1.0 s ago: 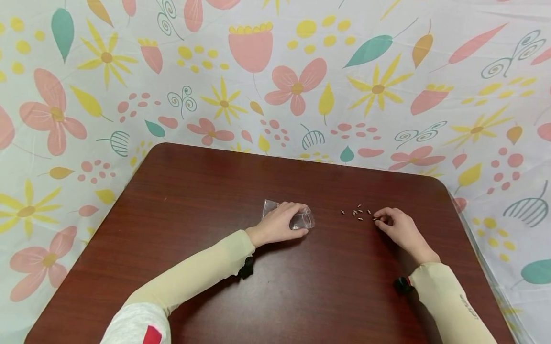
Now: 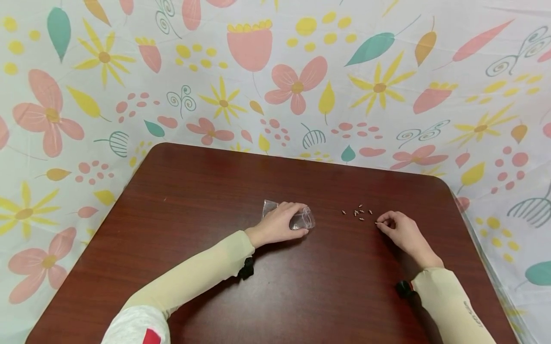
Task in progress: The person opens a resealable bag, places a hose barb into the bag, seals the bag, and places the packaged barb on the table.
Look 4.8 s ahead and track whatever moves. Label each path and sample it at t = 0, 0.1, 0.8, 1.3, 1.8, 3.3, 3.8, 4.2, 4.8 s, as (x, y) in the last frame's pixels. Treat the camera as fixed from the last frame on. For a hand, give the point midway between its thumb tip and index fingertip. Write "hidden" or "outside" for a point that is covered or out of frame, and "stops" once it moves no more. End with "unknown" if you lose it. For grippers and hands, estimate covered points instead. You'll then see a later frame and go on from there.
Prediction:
small metal hose barb: (377, 224) (377, 224) (367, 220) (348, 217) (328, 218) hidden hidden hidden hidden
right hand: (387, 224) (387, 224) (377, 222) (359, 220) (338, 220) (327, 219) (349, 217) (368, 213) (383, 214)

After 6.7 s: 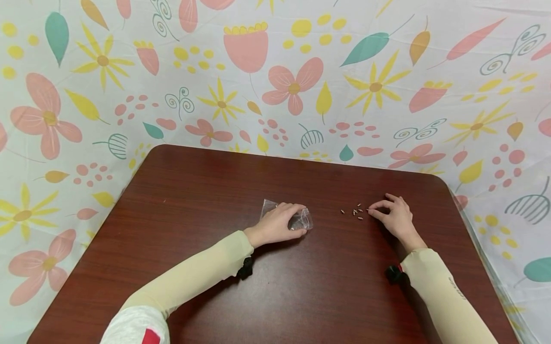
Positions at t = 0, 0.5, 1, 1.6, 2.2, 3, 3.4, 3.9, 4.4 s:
small metal hose barb: (368, 210) (369, 210) (368, 211) (368, 213) (362, 214) (342, 218) (330, 218) (314, 219) (309, 220)
right hand: (379, 211) (380, 211) (380, 212) (380, 214) (372, 216) (354, 220) (341, 219) (326, 220) (319, 220)

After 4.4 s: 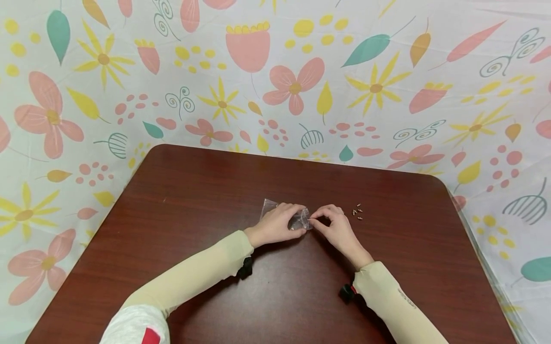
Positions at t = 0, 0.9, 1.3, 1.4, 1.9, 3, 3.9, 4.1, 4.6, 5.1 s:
right hand: (319, 220) (324, 218) (338, 218) (344, 217) (363, 215) (372, 217) stops

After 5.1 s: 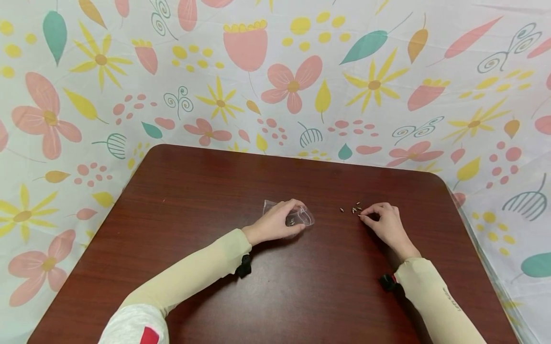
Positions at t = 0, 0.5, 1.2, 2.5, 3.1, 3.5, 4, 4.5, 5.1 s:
small metal hose barb: (359, 215) (358, 219) (349, 220) (317, 217) (311, 219) hidden hidden hidden hidden
right hand: (371, 217) (370, 220) (359, 222) (327, 218) (321, 219) (329, 216) (346, 213) (361, 210) (370, 209)

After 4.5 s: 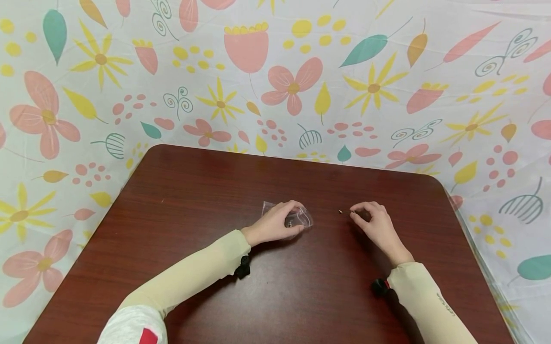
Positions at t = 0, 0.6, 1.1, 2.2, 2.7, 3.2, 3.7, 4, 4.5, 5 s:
small metal hose barb: (358, 210) (358, 210) (358, 210) (357, 210) (356, 209) (356, 209) (358, 211) (357, 213) (352, 216) (345, 218)

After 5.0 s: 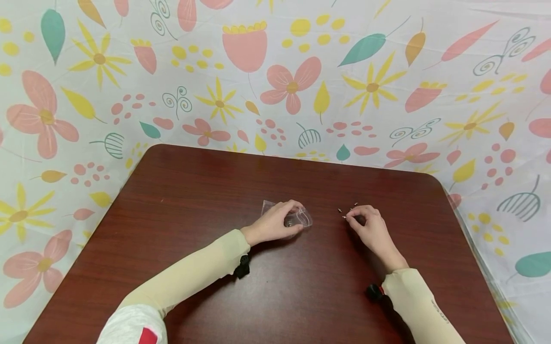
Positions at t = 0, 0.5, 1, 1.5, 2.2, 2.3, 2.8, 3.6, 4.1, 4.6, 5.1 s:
small metal hose barb: (344, 217) (337, 219) (325, 218) (313, 219) (310, 221) (310, 221) hidden hidden hidden hidden hidden
right hand: (357, 218) (348, 219) (337, 218) (326, 220) (321, 221) (322, 222) (333, 221) (359, 217) (366, 213) stops

